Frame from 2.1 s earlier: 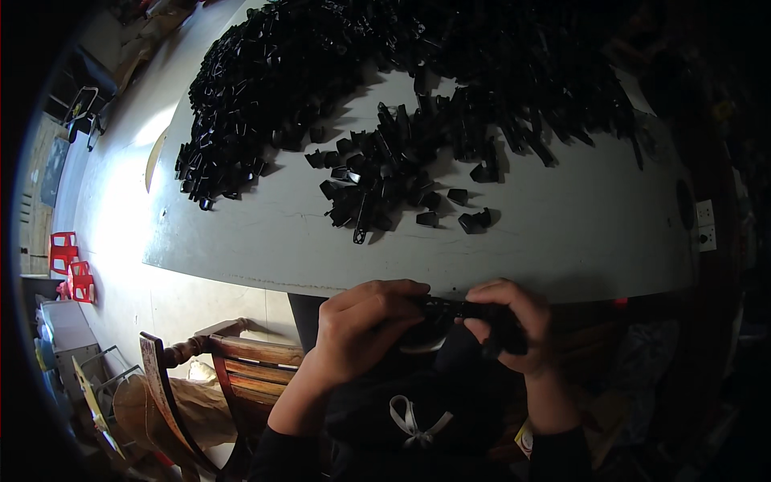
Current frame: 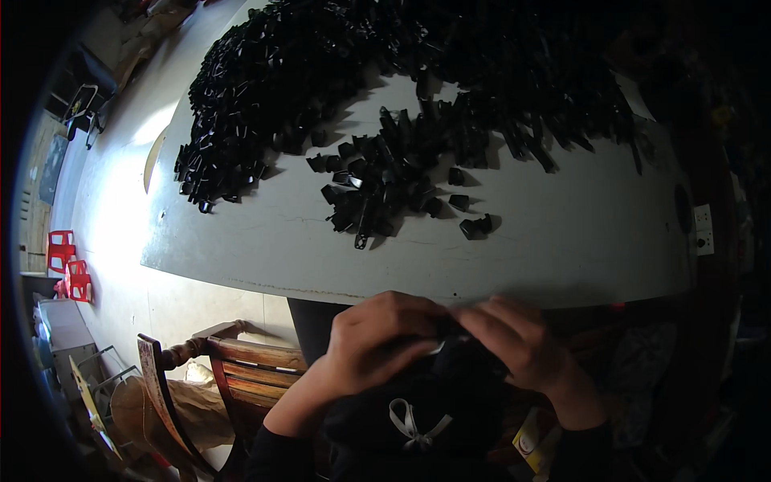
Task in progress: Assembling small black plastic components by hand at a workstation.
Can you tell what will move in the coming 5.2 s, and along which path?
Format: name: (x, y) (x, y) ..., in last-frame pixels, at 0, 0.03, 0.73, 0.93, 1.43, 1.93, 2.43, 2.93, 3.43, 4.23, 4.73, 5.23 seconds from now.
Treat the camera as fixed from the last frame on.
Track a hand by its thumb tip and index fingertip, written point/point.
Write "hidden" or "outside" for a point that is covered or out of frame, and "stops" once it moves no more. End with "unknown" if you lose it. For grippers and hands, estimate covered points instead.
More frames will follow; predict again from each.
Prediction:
bunch of black plastic clips: (464, 352) (459, 358) (391, 276) (376, 237) (384, 230) (437, 343) (442, 355) (437, 363) (434, 370) (445, 378) (453, 392) (463, 398)
long black plastic clip body: (364, 227) (364, 227) (364, 227) (368, 240) (381, 275) (395, 314) (403, 325) (408, 332) (413, 338) (418, 358) (425, 364) (428, 371)
left hand: (428, 335)/(432, 329) (434, 343)/(433, 336) (327, 259)/(332, 247) (322, 231)/(324, 213) (312, 211)/(303, 203) (380, 328)/(362, 294) (390, 350)/(383, 315) (351, 385)/(416, 368) (386, 342)/(389, 323) (405, 363)/(413, 347) (413, 378)/(413, 350) (407, 382)/(406, 353)
right hand: (463, 337)/(454, 315) (458, 343)/(447, 324) (400, 246)/(388, 242) (388, 201)/(380, 204) (399, 199)/(389, 198) (417, 336)/(412, 293) (441, 334)/(421, 313) (405, 383)/(392, 367) (424, 376)/(429, 340) (421, 385)/(430, 349) (441, 386)/(443, 353) (462, 385)/(452, 359)

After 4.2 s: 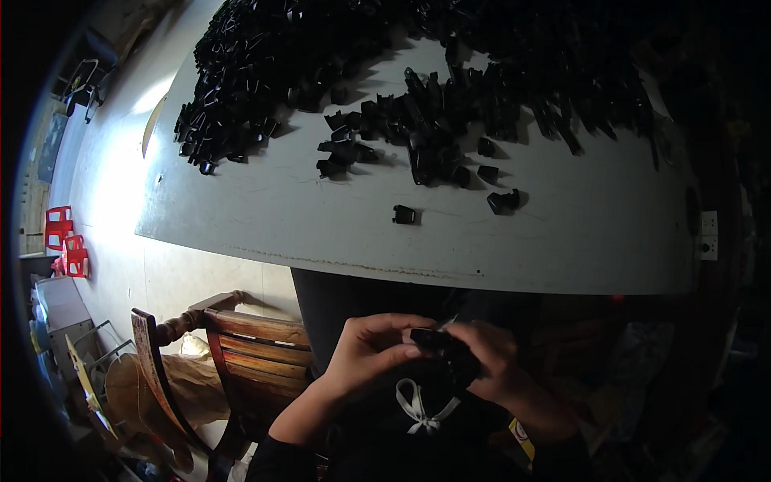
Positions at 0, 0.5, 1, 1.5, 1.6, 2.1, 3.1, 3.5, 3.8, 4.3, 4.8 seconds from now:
bunch of black plastic clips: (458, 360) (467, 375) (477, 382) (465, 384) (464, 384) hidden hidden hidden hidden hidden hidden
long black plastic clip body: (431, 339) (439, 345) (443, 354) (440, 356) (440, 355) hidden hidden hidden hidden hidden hidden
small black plastic cap: (404, 214) (404, 214) (404, 214) (404, 214) (404, 214) (404, 214) (435, 217) (437, 230) (462, 288) hidden hidden
long black plastic clip body: hidden hidden hidden hidden hidden hidden hidden (539, 191) (477, 300) hidden hidden
left hand: (417, 343)/(426, 326) (425, 360)/(426, 330) (420, 364)/(419, 333) (427, 373)/(425, 344) (427, 371)/(423, 342) (413, 368)/(455, 369) (418, 237)/(420, 213) (428, 248)/(437, 235) (445, 307)/(444, 298) (464, 345)/(482, 349) (418, 222)/(420, 200)
right hand: (432, 368)/(443, 329) (454, 369)/(458, 334) (475, 368)/(468, 341) (468, 363)/(454, 344) (466, 364)/(453, 344) (428, 393)/(424, 386) (508, 146)/(507, 129) (534, 211)/(541, 180) (477, 316)/(486, 286) (440, 361)/(442, 333) (496, 207)/(502, 191)

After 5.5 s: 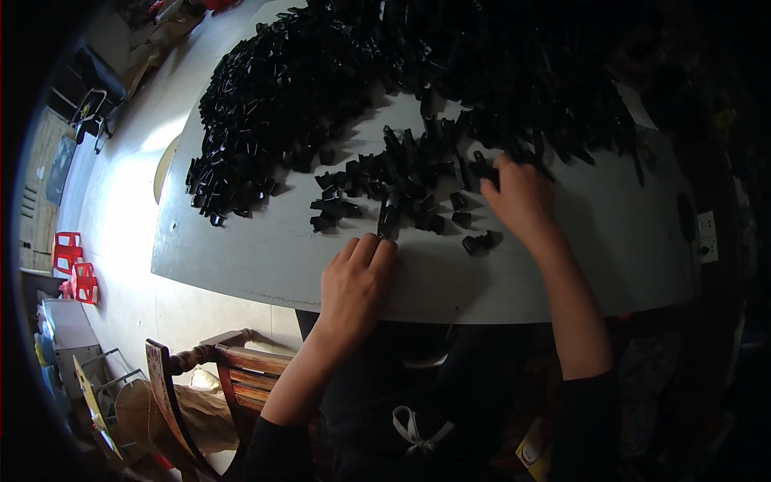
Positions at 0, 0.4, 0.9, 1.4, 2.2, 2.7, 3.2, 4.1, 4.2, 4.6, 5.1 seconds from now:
bunch of black plastic clips: (487, 172) (482, 282) (456, 360) (440, 375) (373, 268) (378, 218) (443, 339) (387, 300) (382, 296) (398, 208) (498, 229)
long black plastic clip body: hidden hidden hidden hidden hidden (347, 213) (405, 308) hidden hidden hidden hidden
small black plastic cap: hidden hidden (314, 226) (314, 226) (314, 226) (338, 261) (369, 305) hidden hidden hidden hidden
long black plastic clip body: (387, 217) (387, 217) (387, 217) (387, 217) (387, 217) (387, 217) (387, 217) (387, 217) (387, 217) (408, 231) (441, 255)
left hand: (385, 263)/(387, 254) (379, 290)/(377, 281) (405, 342)/(396, 318) (402, 367)/(408, 342) (323, 260)/(319, 243) (335, 260)/(324, 254) (362, 320)/(360, 313) (363, 299)/(391, 291) (343, 244)/(349, 233) (346, 227)/(339, 221) (354, 263)/(344, 258)
right hand: (485, 182)/(497, 173) (471, 292)/(465, 267) (437, 351)/(441, 327) (428, 373)/(428, 354) (373, 260)/(371, 246) (363, 225)/(363, 205) (430, 320)/(412, 297) (395, 332)/(382, 322) (390, 275)/(376, 269) (388, 203)/(372, 191) (454, 221)/(456, 217)

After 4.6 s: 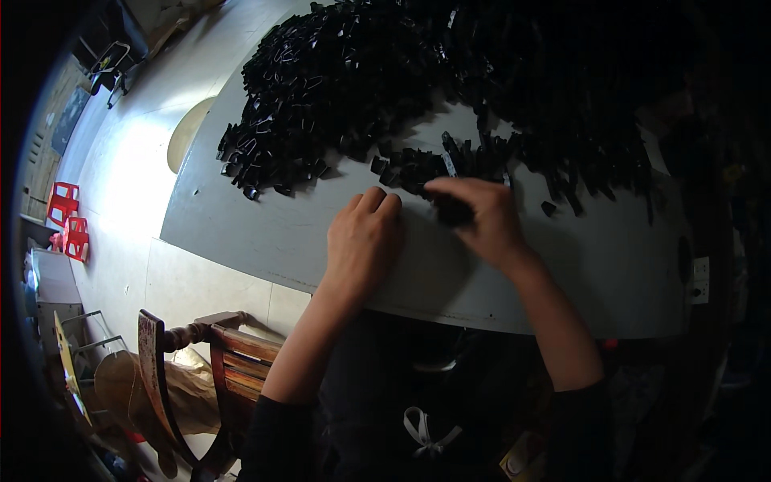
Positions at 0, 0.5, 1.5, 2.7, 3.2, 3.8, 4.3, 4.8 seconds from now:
bunch of black plastic clips: (453, 212) (547, 246) (496, 352) (436, 425) hidden hidden hidden hidden
long black plastic clip body: (461, 238) (496, 262) (455, 347) hidden hidden hidden hidden hidden
long black plastic clip body: (506, 189) (506, 189) (506, 189) (506, 189) (506, 189) (483, 310) (483, 336) hidden
small black plastic cap: hidden (463, 239) (463, 239) (463, 239) (464, 264) (464, 297) (477, 330) hidden
left hand: (395, 222)/(390, 215) (399, 259)/(392, 252) (422, 354)/(423, 347) (425, 368)/(473, 390) (452, 259)/(454, 242) (445, 311)/(448, 302) (452, 342)/(453, 333) (487, 310)/(493, 303)
right hand: (443, 205)/(431, 191) (511, 232)/(510, 230) (458, 357)/(468, 345) (428, 397)/(424, 387) (490, 266)/(501, 263) (485, 321)/(492, 295) (483, 347)/(487, 325) (476, 333)/(477, 318)

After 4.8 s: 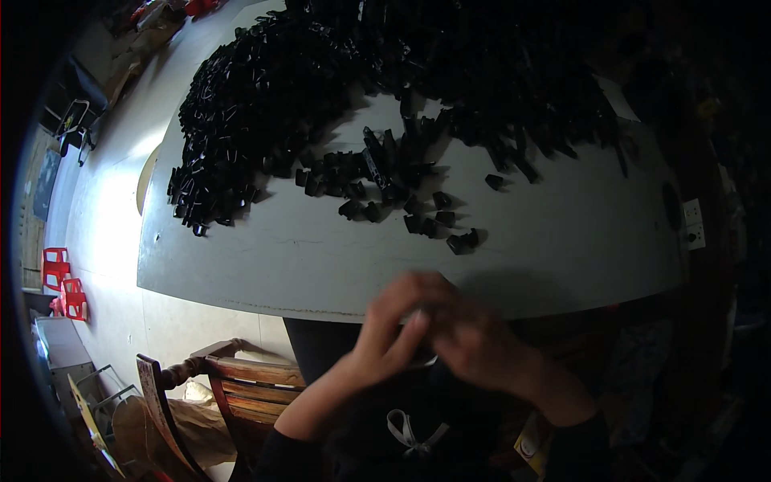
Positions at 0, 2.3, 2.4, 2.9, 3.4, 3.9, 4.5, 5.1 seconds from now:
long black plastic clip body: hidden (506, 169) (504, 184) (458, 311) (458, 320) hidden hidden hidden
bunch of black plastic clips: hidden (517, 184) (525, 200) (487, 347) (490, 358) (466, 275) (438, 192) (472, 351)
left hand: (422, 311)/(434, 300) (458, 251)/(446, 236) (435, 258)/(432, 242) (422, 319)/(414, 307) (432, 333)/(428, 321) (428, 317)/(446, 314) (372, 224)/(360, 223) (408, 327)/(396, 310)
right hand: (431, 332)/(425, 317) (525, 190)/(530, 175) (515, 206)/(523, 193) (463, 325)/(471, 300) (466, 336)/(472, 310) (429, 340)/(423, 323) (456, 198)/(447, 172) (450, 329)/(444, 299)

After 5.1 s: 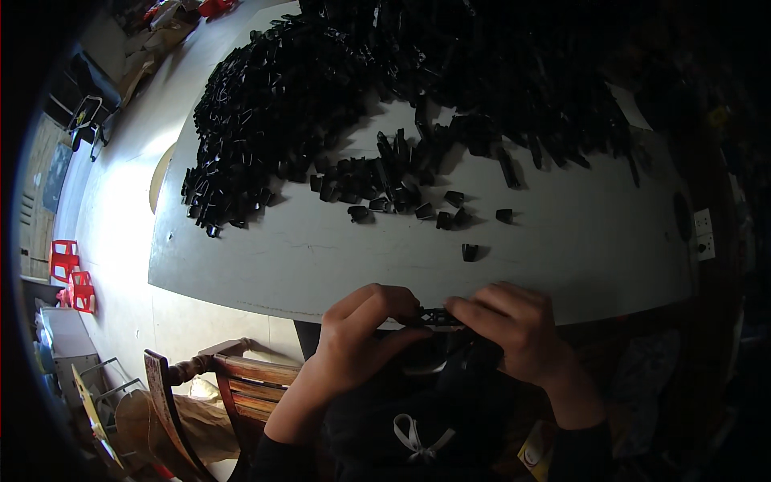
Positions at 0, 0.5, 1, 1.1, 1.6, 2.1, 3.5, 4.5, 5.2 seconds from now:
bunch of black plastic clips: (479, 355) (488, 308) (494, 267) (525, 184) (525, 312) (493, 367) hidden hidden hidden
small black plastic cap: (470, 252) (470, 252) (470, 252) (465, 256) (436, 284) (436, 324) hidden hidden hidden
long black plastic clip body: (507, 169) (507, 169) (507, 169) (503, 163) (488, 277) (462, 329) hidden hidden hidden
left hand: (418, 331)/(407, 313) (395, 354)/(424, 322) (446, 281)/(457, 267) (453, 275)/(467, 257) (432, 301)/(433, 273) (431, 337)/(433, 312) (368, 253)/(361, 247) (406, 347)/(404, 342) (418, 289)/(427, 271)
right hand: (459, 334)/(454, 304) (436, 361)/(420, 349) (483, 266)/(494, 243) (498, 198)/(516, 176) (492, 286)/(497, 257) (475, 350)/(479, 313) (414, 181)/(394, 177) (427, 333)/(441, 332) (453, 285)/(471, 266)

